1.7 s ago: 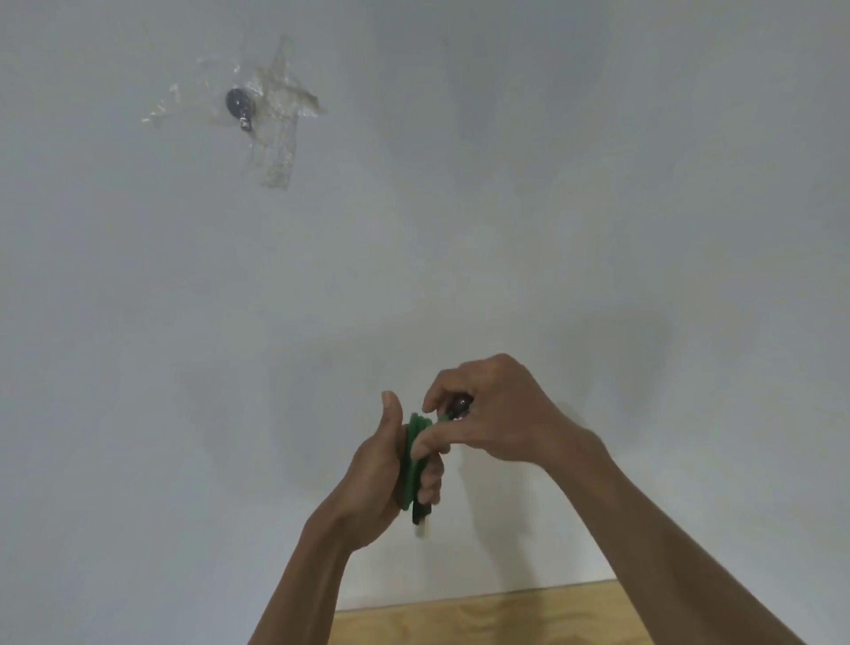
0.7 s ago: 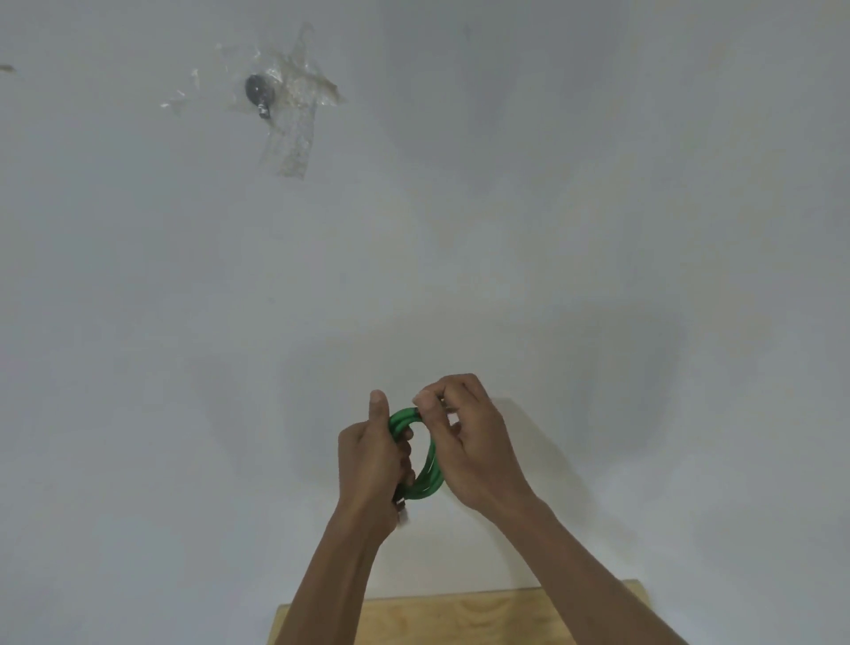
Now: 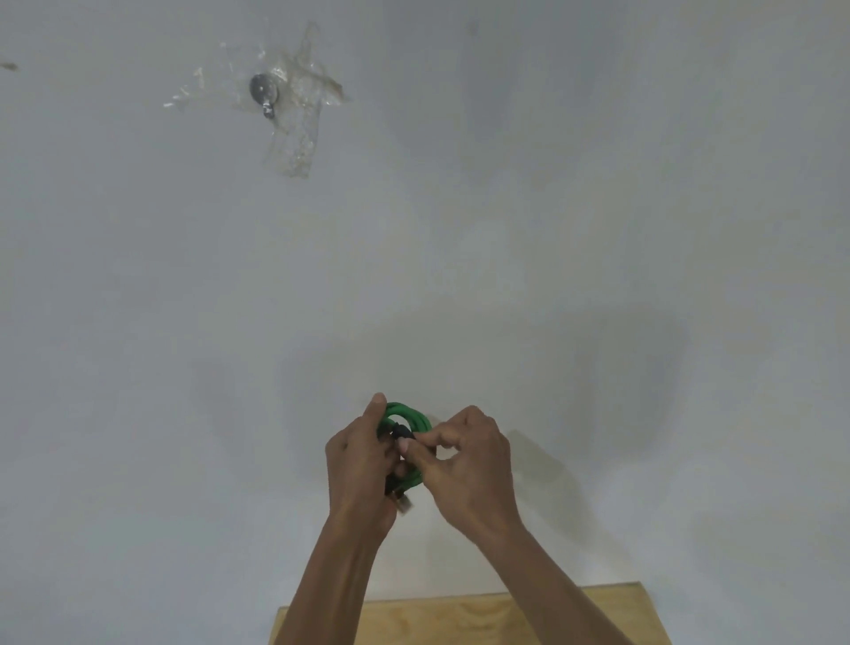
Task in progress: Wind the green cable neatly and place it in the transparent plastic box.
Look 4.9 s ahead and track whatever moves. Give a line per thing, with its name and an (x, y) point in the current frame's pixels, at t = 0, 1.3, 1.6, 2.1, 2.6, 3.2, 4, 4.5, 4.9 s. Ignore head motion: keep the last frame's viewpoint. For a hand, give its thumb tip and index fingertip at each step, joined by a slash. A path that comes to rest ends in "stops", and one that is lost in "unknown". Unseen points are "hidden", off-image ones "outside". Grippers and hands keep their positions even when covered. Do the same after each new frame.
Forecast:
coiled green cable: (406, 446) (398, 436) (402, 440) (400, 441) (403, 440) (399, 440) (375, 458) (350, 493) (345, 568)
left hand: (388, 398)/(397, 443) (370, 389)/(377, 436) (371, 388)/(395, 434) (377, 382)/(392, 436) (386, 387)/(402, 433) (382, 389)/(405, 422) (346, 417)/(370, 446) (323, 437)/(350, 469) (331, 499)/(342, 552)
right hand: (401, 436)/(409, 441) (394, 438)/(397, 429) (387, 446)/(403, 436) (390, 440)/(402, 439) (401, 429)/(407, 421) (415, 421)/(420, 404) (390, 450)/(399, 434) (364, 474)/(376, 450) (360, 551)/(378, 519)

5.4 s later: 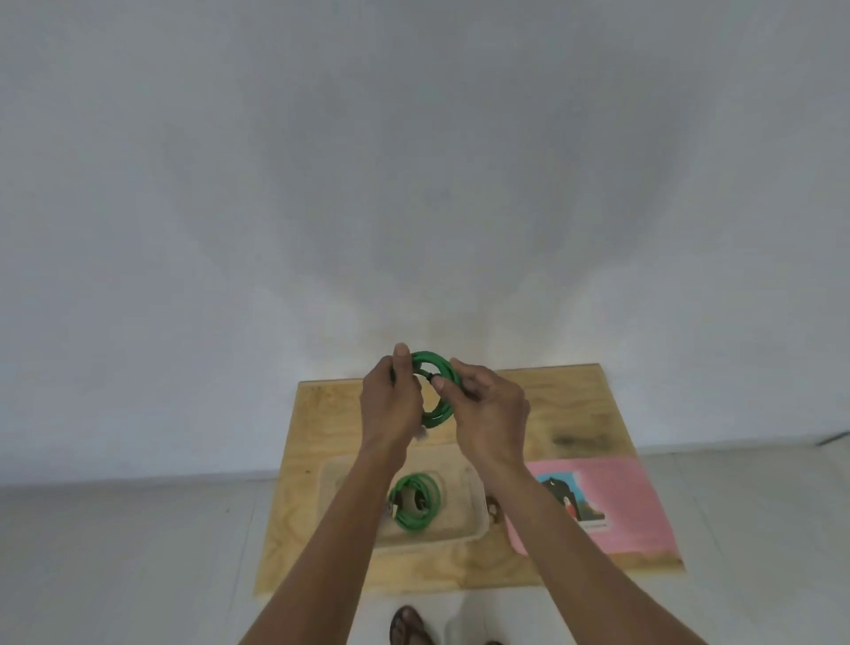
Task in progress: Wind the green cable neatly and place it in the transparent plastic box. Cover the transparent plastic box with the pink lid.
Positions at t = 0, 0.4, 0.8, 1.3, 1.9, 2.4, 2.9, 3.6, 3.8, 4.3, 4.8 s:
coiled green cable: (429, 388) (455, 451) (461, 488) (446, 497) (445, 503) (443, 501) (449, 506) stops
pink lid with picture label: (592, 505) (592, 505) (592, 505) (592, 505) (592, 505) (592, 505) (592, 505) (592, 505) (592, 505) (586, 500) (604, 481)
left hand: (399, 344)/(421, 383) (406, 408)/(419, 430) (350, 471)/(341, 459) (348, 482)/(325, 464) (347, 481)/(326, 465) (348, 481)/(327, 466) (340, 469)/(327, 457) (481, 412)/(465, 397) (548, 443)/(526, 424) (555, 508)/(513, 477) (576, 486)/(529, 461)
right hand: (437, 381)/(451, 362) (461, 443)/(469, 426) (464, 475)/(463, 458) (449, 482)/(447, 471) (459, 494)/(464, 465) (459, 498)/(457, 481) (434, 455)/(442, 438) (573, 412)/(584, 391) (631, 447)/(635, 423) (644, 499)/(648, 472) (649, 482)/(667, 461)

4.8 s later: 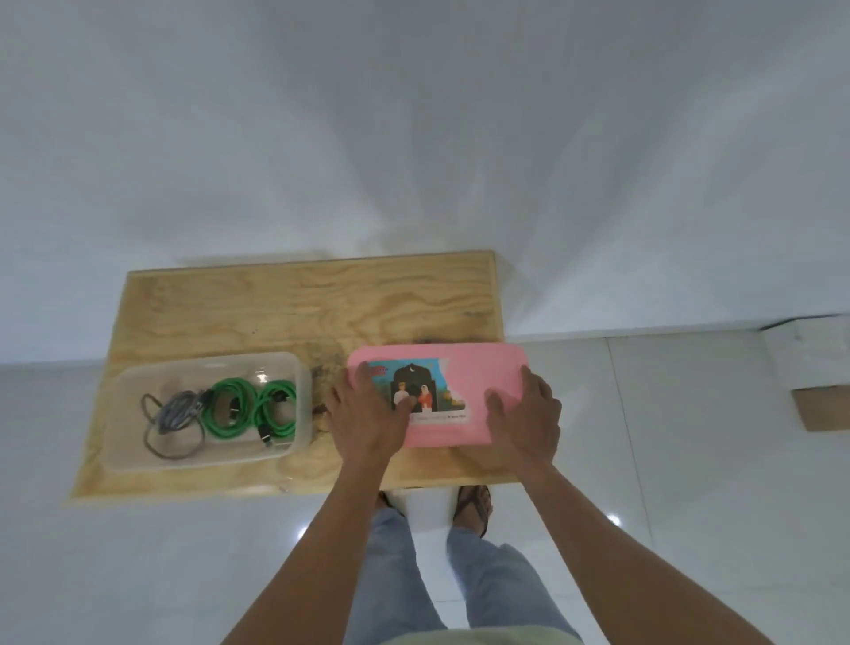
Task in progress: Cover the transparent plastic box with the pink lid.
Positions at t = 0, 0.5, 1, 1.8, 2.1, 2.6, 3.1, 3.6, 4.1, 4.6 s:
pink lid with picture label: (440, 394) (253, 371) (169, 411) (188, 409) (187, 410) (188, 408) (187, 409) (192, 387) (216, 303) (222, 286)
transparent plastic box: (207, 411) (207, 411) (207, 411) hidden hidden hidden hidden hidden (231, 347) (238, 328)
left hand: (409, 398)/(365, 369) (226, 371)/(182, 339) (152, 420)/(117, 387) (170, 425)/(126, 383) (169, 429)/(126, 386) (157, 408)/(125, 368) (159, 414)/(136, 380) (151, 433)/(126, 386) (184, 340)/(159, 301) (196, 324)/(162, 283)
right hand: (493, 394)/(526, 369) (326, 363)/(371, 337) (229, 411)/(282, 371) (240, 418)/(286, 376) (239, 419)/(286, 378) (235, 395)/(269, 355) (236, 400)/(271, 367) (225, 431)/(273, 385) (256, 332)/(298, 295) (258, 314)/(302, 275)

